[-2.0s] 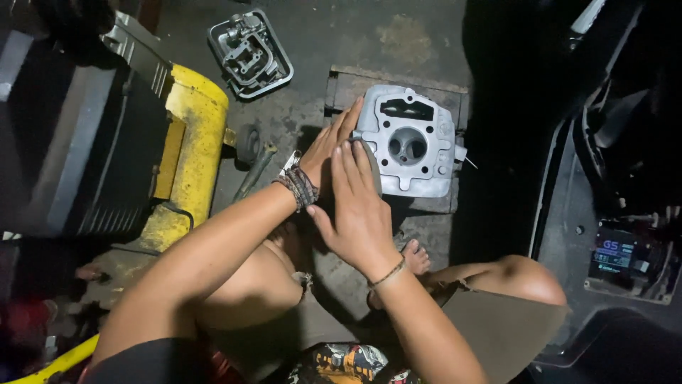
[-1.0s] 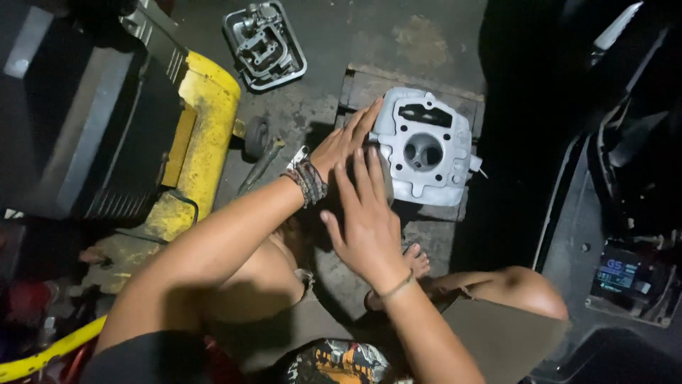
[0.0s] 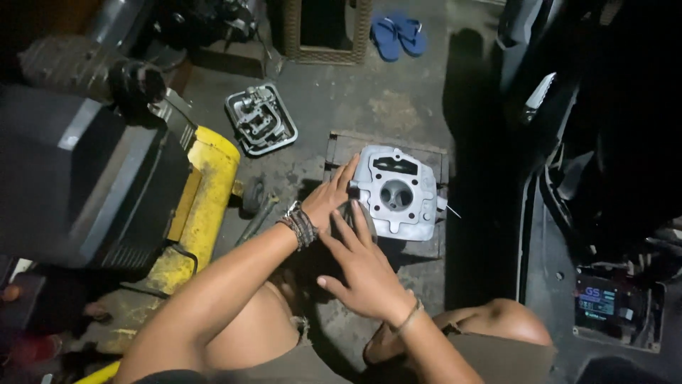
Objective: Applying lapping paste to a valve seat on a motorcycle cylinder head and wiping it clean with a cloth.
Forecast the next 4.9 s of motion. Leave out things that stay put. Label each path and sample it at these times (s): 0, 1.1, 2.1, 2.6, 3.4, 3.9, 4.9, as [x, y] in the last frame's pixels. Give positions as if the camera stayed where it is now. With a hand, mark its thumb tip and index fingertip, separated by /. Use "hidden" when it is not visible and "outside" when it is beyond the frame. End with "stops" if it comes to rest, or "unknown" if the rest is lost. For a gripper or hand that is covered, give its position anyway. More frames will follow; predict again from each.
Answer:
grey cloth pad: [357, 217] [359, 238] [348, 233] [346, 228] [360, 223] [363, 227] [353, 228]
right hand: [322, 280]/[322, 232] [349, 282]/[345, 246] [335, 283]/[322, 264] [319, 271]/[321, 227] [311, 261]/[339, 206] [317, 266]/[341, 214] [338, 278]/[365, 222]

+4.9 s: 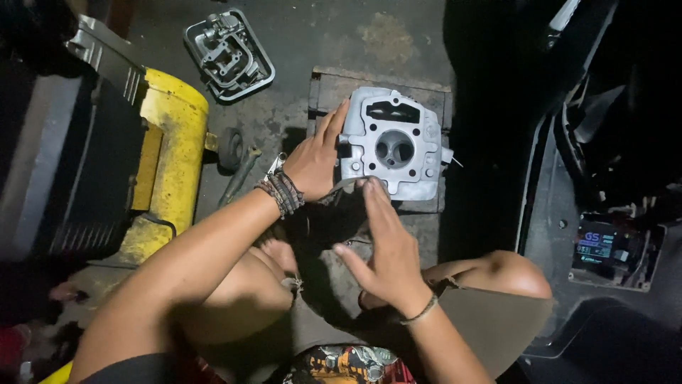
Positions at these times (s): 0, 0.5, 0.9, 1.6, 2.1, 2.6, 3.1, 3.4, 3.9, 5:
grey cloth pad: [350, 189] [351, 193] [349, 190] [340, 187] [334, 191] [332, 191] [339, 193] [355, 211] [322, 202] [329, 176]
left hand: [331, 156]/[348, 98] [329, 155]/[346, 98] [332, 153]/[350, 98] [339, 158]/[347, 99] [345, 159]/[345, 98] [345, 163]/[344, 98] [326, 155]/[343, 101] [327, 197]/[320, 139] [332, 241]/[332, 239] [361, 233]/[332, 186]
right hand: [334, 246]/[363, 181] [334, 240]/[360, 185] [320, 244]/[345, 189] [318, 221]/[339, 169] [319, 225]/[339, 173] [320, 224]/[339, 171] [355, 203]/[341, 190] [371, 217]/[366, 205] [341, 230]/[319, 209] [458, 100]/[415, 92]

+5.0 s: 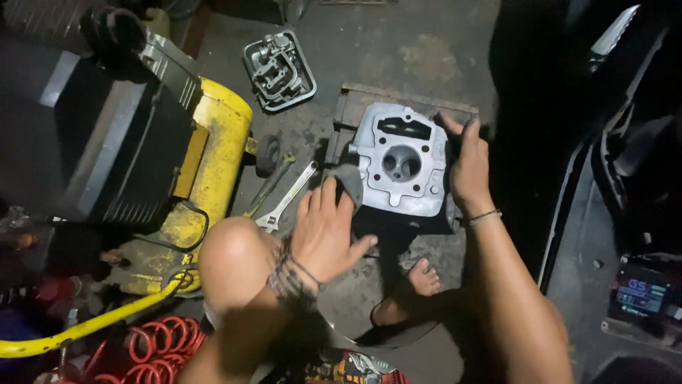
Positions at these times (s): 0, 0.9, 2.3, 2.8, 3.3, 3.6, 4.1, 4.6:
grey cloth pad: [346, 183] [344, 201] [348, 193] [349, 180] [344, 170] [344, 204] [348, 196] [346, 192]
left hand: [371, 242]/[348, 193] [362, 255]/[344, 211] [362, 242]/[348, 205] [363, 238]/[348, 192] [359, 230]/[344, 186] [357, 260]/[344, 211] [361, 251]/[348, 202] [362, 246]/[349, 202]
right hand: [478, 121]/[440, 111] [471, 119]/[437, 118] [470, 119]/[442, 125] [466, 118]/[433, 123] [462, 119]/[435, 123] [461, 119]/[435, 122] [464, 118]/[436, 124] [458, 115]/[435, 123]

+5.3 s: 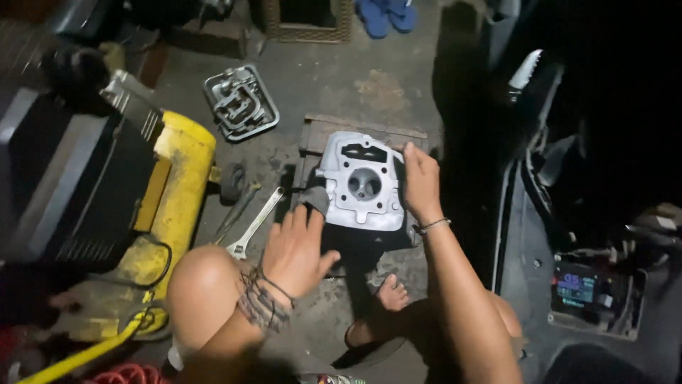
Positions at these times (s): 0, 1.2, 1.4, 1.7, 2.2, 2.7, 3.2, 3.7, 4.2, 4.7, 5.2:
left hand: [333, 261]/[316, 217] [332, 265]/[315, 220] [334, 264]/[317, 221] [331, 254]/[315, 209] [332, 251]/[316, 204] [334, 252]/[317, 206] [337, 253]/[319, 210] [336, 252]/[322, 210] [345, 250]/[328, 206] stops

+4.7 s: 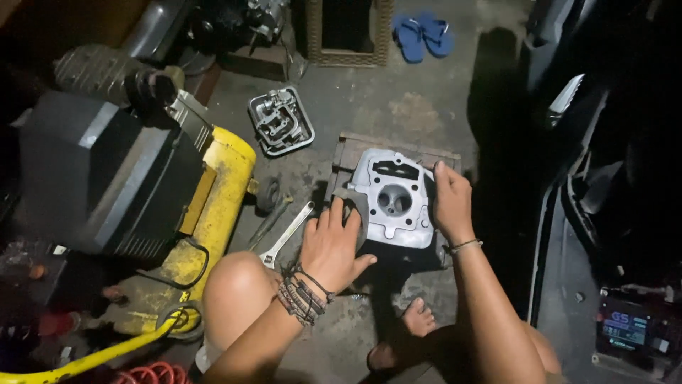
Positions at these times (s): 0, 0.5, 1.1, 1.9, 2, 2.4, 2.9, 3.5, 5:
grey cloth pad: [352, 208] [354, 208] [350, 209] [344, 215] [348, 208] [348, 214] [352, 207] [352, 212] [342, 224]
left hand: [370, 261]/[354, 214] [368, 263]/[356, 213] [365, 261]/[354, 212] [362, 270]/[347, 222] [364, 261]/[350, 213] [366, 268]/[353, 221] [367, 260]/[356, 211] [372, 273]/[358, 220] [367, 284]/[350, 228]

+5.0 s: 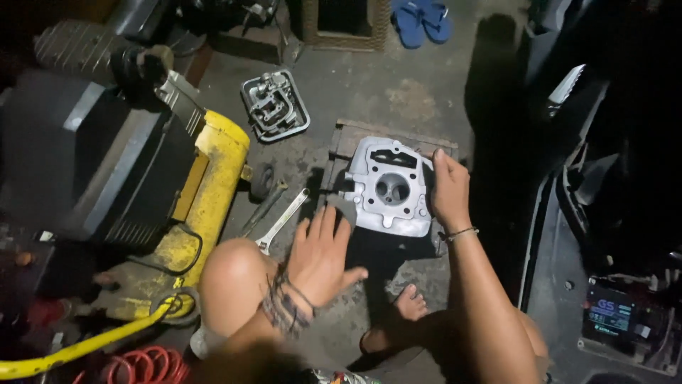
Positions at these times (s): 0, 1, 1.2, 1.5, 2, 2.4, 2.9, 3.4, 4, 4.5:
grey cloth pad: [337, 212] [339, 193] [341, 204] [342, 194] [345, 193] [341, 199] [340, 214] [342, 206] [343, 198] [341, 205]
left hand: [361, 272]/[345, 216] [363, 254]/[345, 198] [365, 265]/[347, 209] [365, 252]/[348, 198] [368, 252]/[352, 197] [362, 255]/[347, 202] [363, 269]/[349, 216] [362, 267]/[350, 213] [368, 257]/[351, 201] [363, 269]/[349, 210]

